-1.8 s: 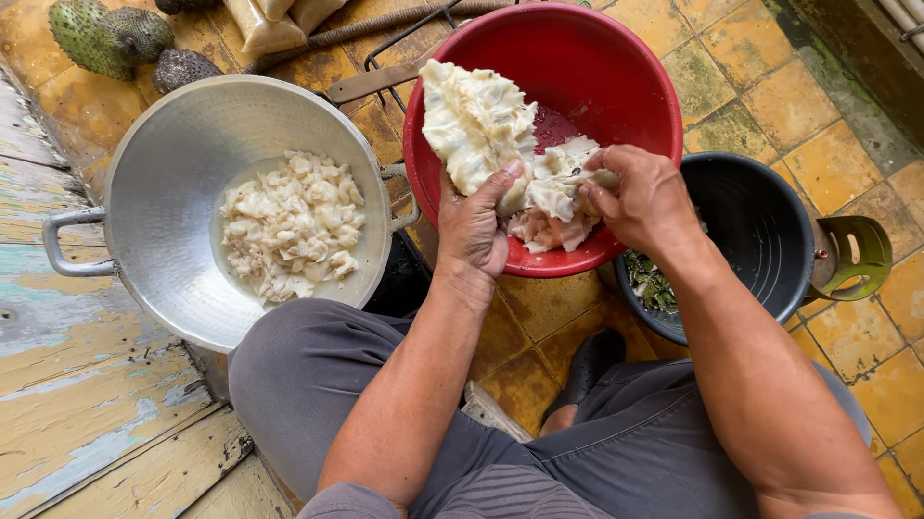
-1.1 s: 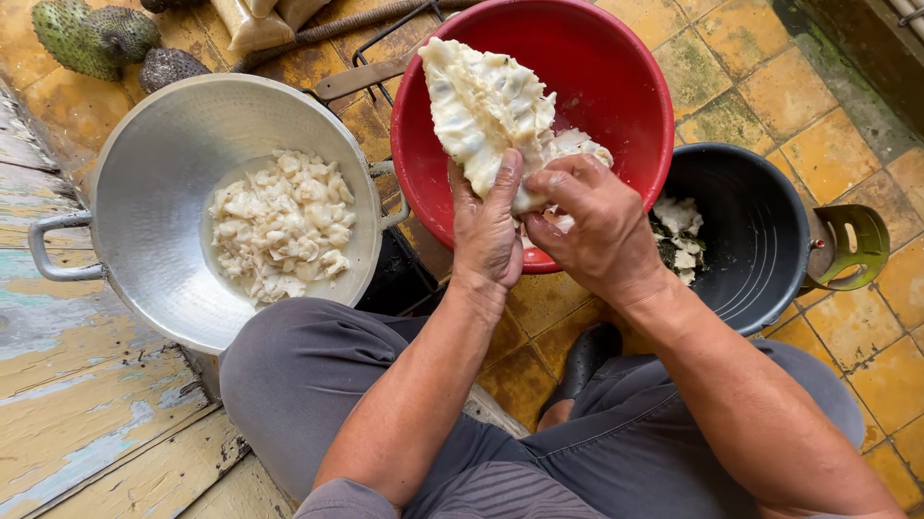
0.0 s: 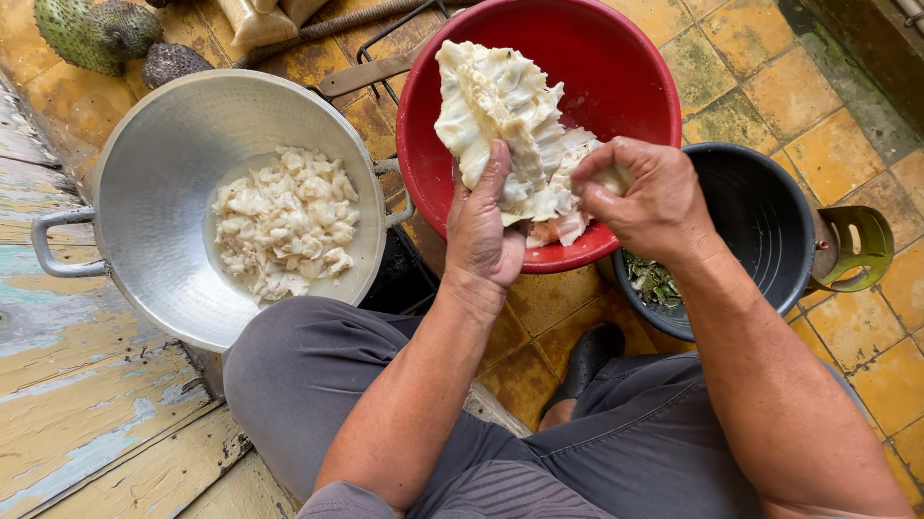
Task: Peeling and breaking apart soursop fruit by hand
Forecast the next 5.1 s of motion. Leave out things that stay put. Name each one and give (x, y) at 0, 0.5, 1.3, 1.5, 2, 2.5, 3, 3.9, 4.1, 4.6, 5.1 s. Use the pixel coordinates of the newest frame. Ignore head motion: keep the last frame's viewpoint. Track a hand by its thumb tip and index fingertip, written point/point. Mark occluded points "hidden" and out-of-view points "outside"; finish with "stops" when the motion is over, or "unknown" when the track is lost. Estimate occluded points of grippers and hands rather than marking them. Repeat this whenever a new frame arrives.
large white soursop pulp chunk: (500, 118) (515, 118) (507, 120) (508, 118) (516, 122) (523, 132) (520, 130) (516, 126) (522, 127) (536, 121) (530, 129)
left hand: (501, 144)/(489, 135) (514, 157)/(491, 146) (523, 165)/(487, 145) (524, 166)/(485, 145) (529, 170)/(492, 145) (527, 166)/(502, 147) (525, 156)/(501, 139) (520, 159)/(482, 134) (524, 155)/(488, 130) (527, 152)/(497, 127) (547, 159)/(509, 123)
right hand: (591, 196)/(575, 182) (578, 181)/(588, 161) (535, 201)/(551, 156) (530, 202)/(548, 161) (528, 196)/(546, 155) (546, 205)/(561, 150) (538, 211)/(549, 137) (532, 196)/(542, 161) (532, 195)/(535, 162) (561, 169)/(560, 156) (616, 153)/(605, 138)

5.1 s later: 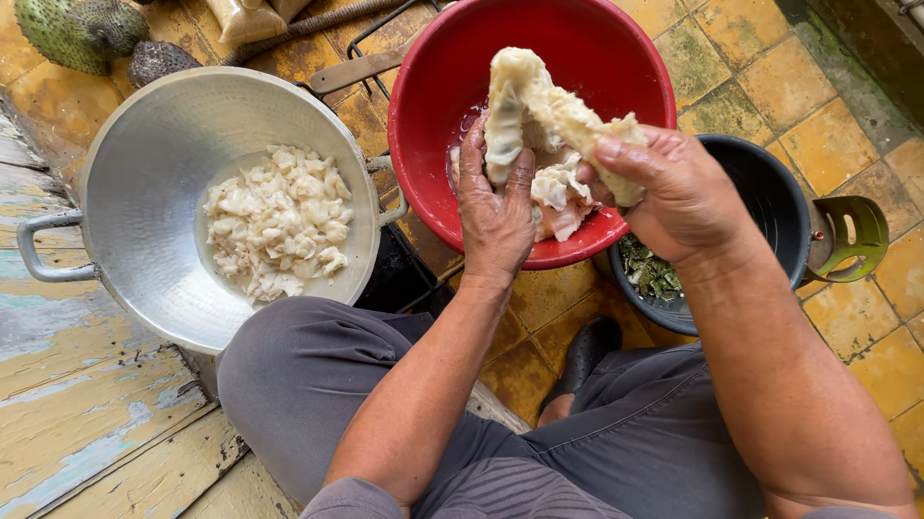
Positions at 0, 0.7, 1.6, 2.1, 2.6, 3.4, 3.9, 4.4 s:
large white soursop pulp chunk: (517, 123) (522, 137) (500, 129) (488, 140) (506, 144) (496, 129) (525, 124) (529, 131)
long pale soursop core strip: (592, 137) (722, 99) (572, 185) (672, 148) (703, 222) (625, 255) stops
left hand: (534, 153)/(495, 117) (503, 152)/(492, 126) (511, 143)/(475, 131) (490, 151)/(461, 136) (513, 175)/(480, 135) (509, 165)/(469, 129) (537, 183)/(484, 122) (530, 189)/(489, 124)
right hand: (602, 145)/(592, 131) (789, 140)/(768, 112) (572, 206)/(563, 192) (711, 192)/(686, 165) (748, 218)/(747, 199) (618, 148)/(617, 137) (546, 135)/(558, 87) (578, 125)/(582, 116)

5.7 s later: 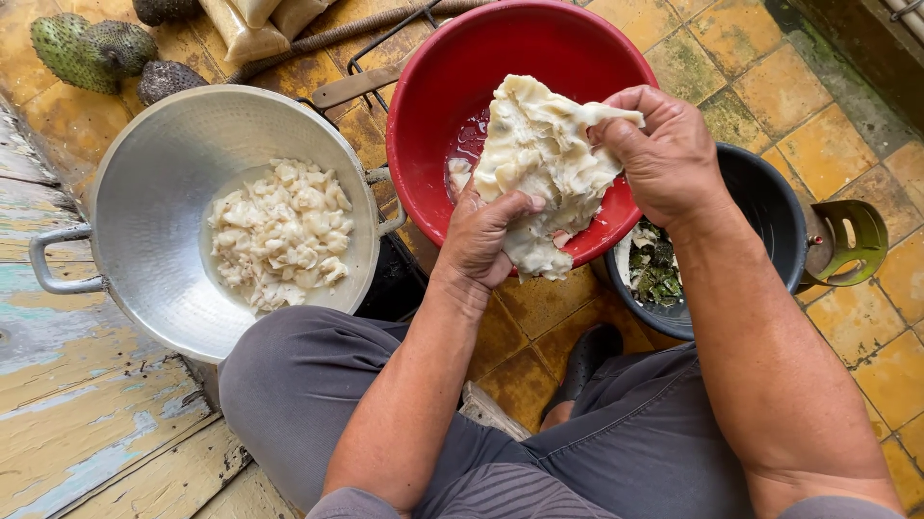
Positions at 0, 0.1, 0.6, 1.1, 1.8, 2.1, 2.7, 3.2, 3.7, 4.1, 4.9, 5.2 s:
large white soursop pulp chunk: (543, 161) (539, 161) (506, 155) (500, 160) (514, 163) (502, 164) (506, 161) (515, 162) (544, 161) (545, 160) (542, 160) (546, 169)
left hand: (530, 208)/(523, 159) (527, 206)/(517, 161) (509, 188)/(477, 140) (518, 185)/(482, 153) (526, 186)/(496, 154) (501, 179)/(480, 162) (521, 180)/(488, 150) (522, 188)/(497, 156) (535, 215)/(525, 149) stops
right hand: (598, 132)/(602, 117) (611, 117)/(617, 109) (609, 142)/(604, 128) (531, 175)/(545, 151) (576, 154)/(571, 142) (587, 145)/(588, 137) (546, 177)/(556, 161) (587, 152)/(575, 140) (590, 133)/(593, 127) (591, 125)/(599, 105) (581, 156)/(586, 143) (588, 156)/(591, 139)

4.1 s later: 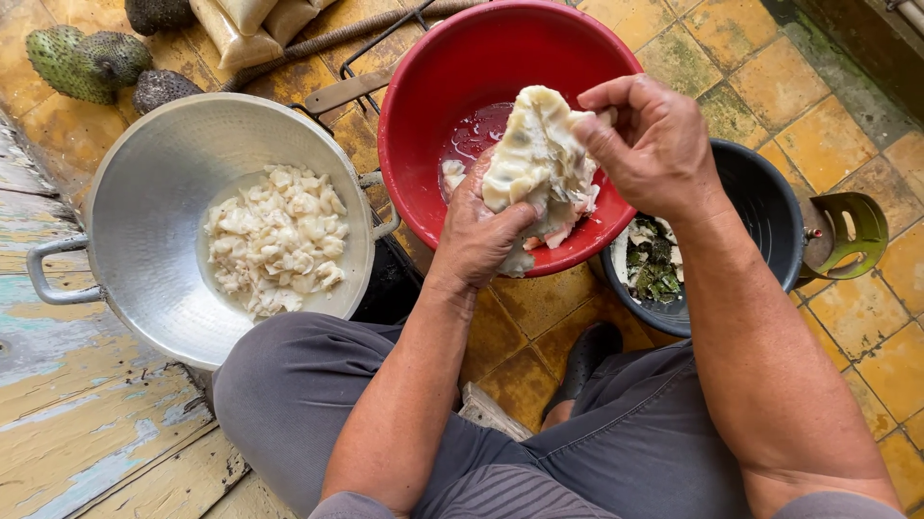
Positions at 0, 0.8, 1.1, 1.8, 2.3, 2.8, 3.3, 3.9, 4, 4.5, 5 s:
large white soursop pulp chunk: (537, 161) (534, 162) (539, 170) (530, 163) (544, 174) (540, 176) (534, 177) (520, 167) (519, 167) (529, 172) (520, 164)
left hand: (525, 215)/(518, 148) (529, 215)/(520, 148) (532, 217)/(520, 150) (519, 215)/(518, 143) (529, 230)/(540, 160) (520, 221)/(523, 164) (529, 232)/(528, 169) (517, 209)/(509, 154) (523, 207)/(512, 150) (532, 222)/(523, 173) (523, 209)/(508, 161)
right hand: (581, 126)/(588, 105) (572, 157)/(577, 144) (580, 156)/(582, 139) (576, 137)/(584, 131) (589, 144)/(584, 138) (594, 125)/(600, 120) (574, 152)/(573, 145) (566, 152)/(571, 154) (548, 190)/(553, 152) (577, 152)/(572, 150) (579, 149)/(585, 138)

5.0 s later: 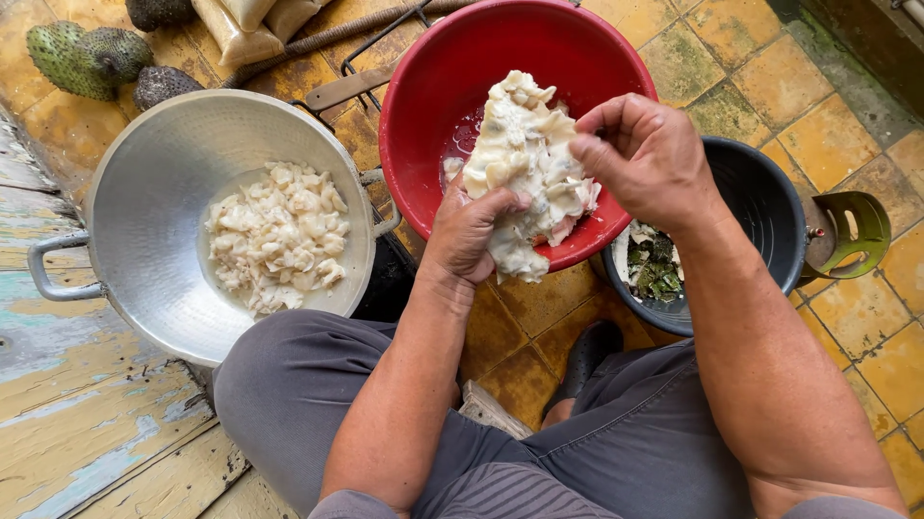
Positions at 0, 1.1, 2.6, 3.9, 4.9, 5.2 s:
large white soursop pulp chunk: (521, 161) (507, 161) (472, 143) (490, 147) (533, 151) (546, 161)
left hand: (524, 207)/(509, 159) (510, 198)/(496, 159) (492, 174)/(464, 139) (503, 188)/(485, 144) (535, 213)/(523, 126) (522, 223)/(538, 131)
right hand: (581, 147)/(587, 135) (602, 134)/(592, 120) (622, 142)/(605, 140) (678, 148)/(661, 154) (610, 118)/(619, 112) (560, 166)/(552, 110)

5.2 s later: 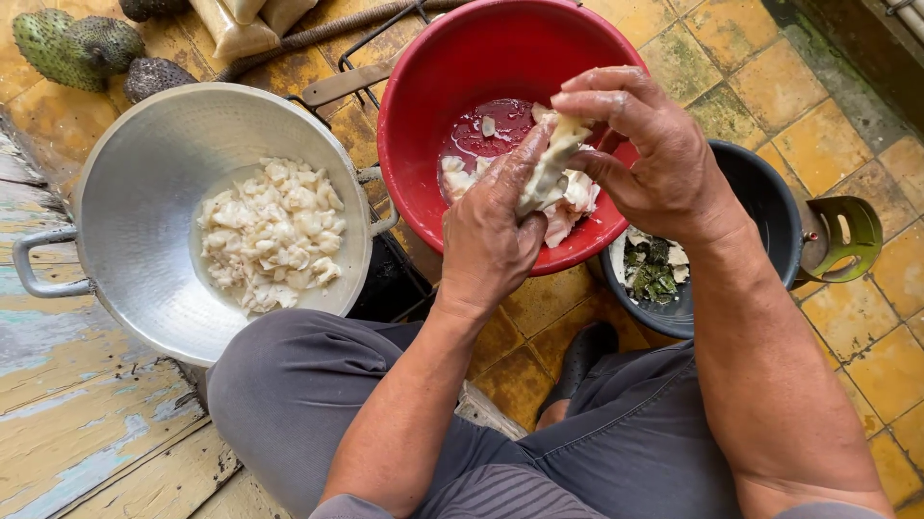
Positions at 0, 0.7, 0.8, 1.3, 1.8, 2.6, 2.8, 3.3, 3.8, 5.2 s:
large white soursop pulp chunk: (552, 159) (554, 153) (534, 151) (478, 147) (475, 155) (485, 148) (487, 152) (483, 151) (486, 151) (541, 174)
thin white soursop fibre strand: hidden hidden (605, 121) (732, 218) (705, 209) (705, 173) (713, 200) hidden hidden hidden
left hand: (525, 221)/(544, 128) (522, 205)/(539, 125) (543, 198)/(523, 120) (490, 174)/(461, 123) (475, 174)/(458, 127) (471, 161)/(470, 137) (472, 163)/(477, 139) (471, 162)/(474, 138) (475, 171)/(474, 143) (534, 200)/(529, 155)
right hand: (565, 164)/(560, 108) (610, 131)/(621, 127) (632, 136)/(643, 124) (735, 192)/(720, 179) (742, 200)/(708, 175) (736, 179)/(726, 152) (729, 180)/(722, 166) (691, 218)/(684, 174) (682, 237)/(671, 199) (565, 160)/(573, 127)

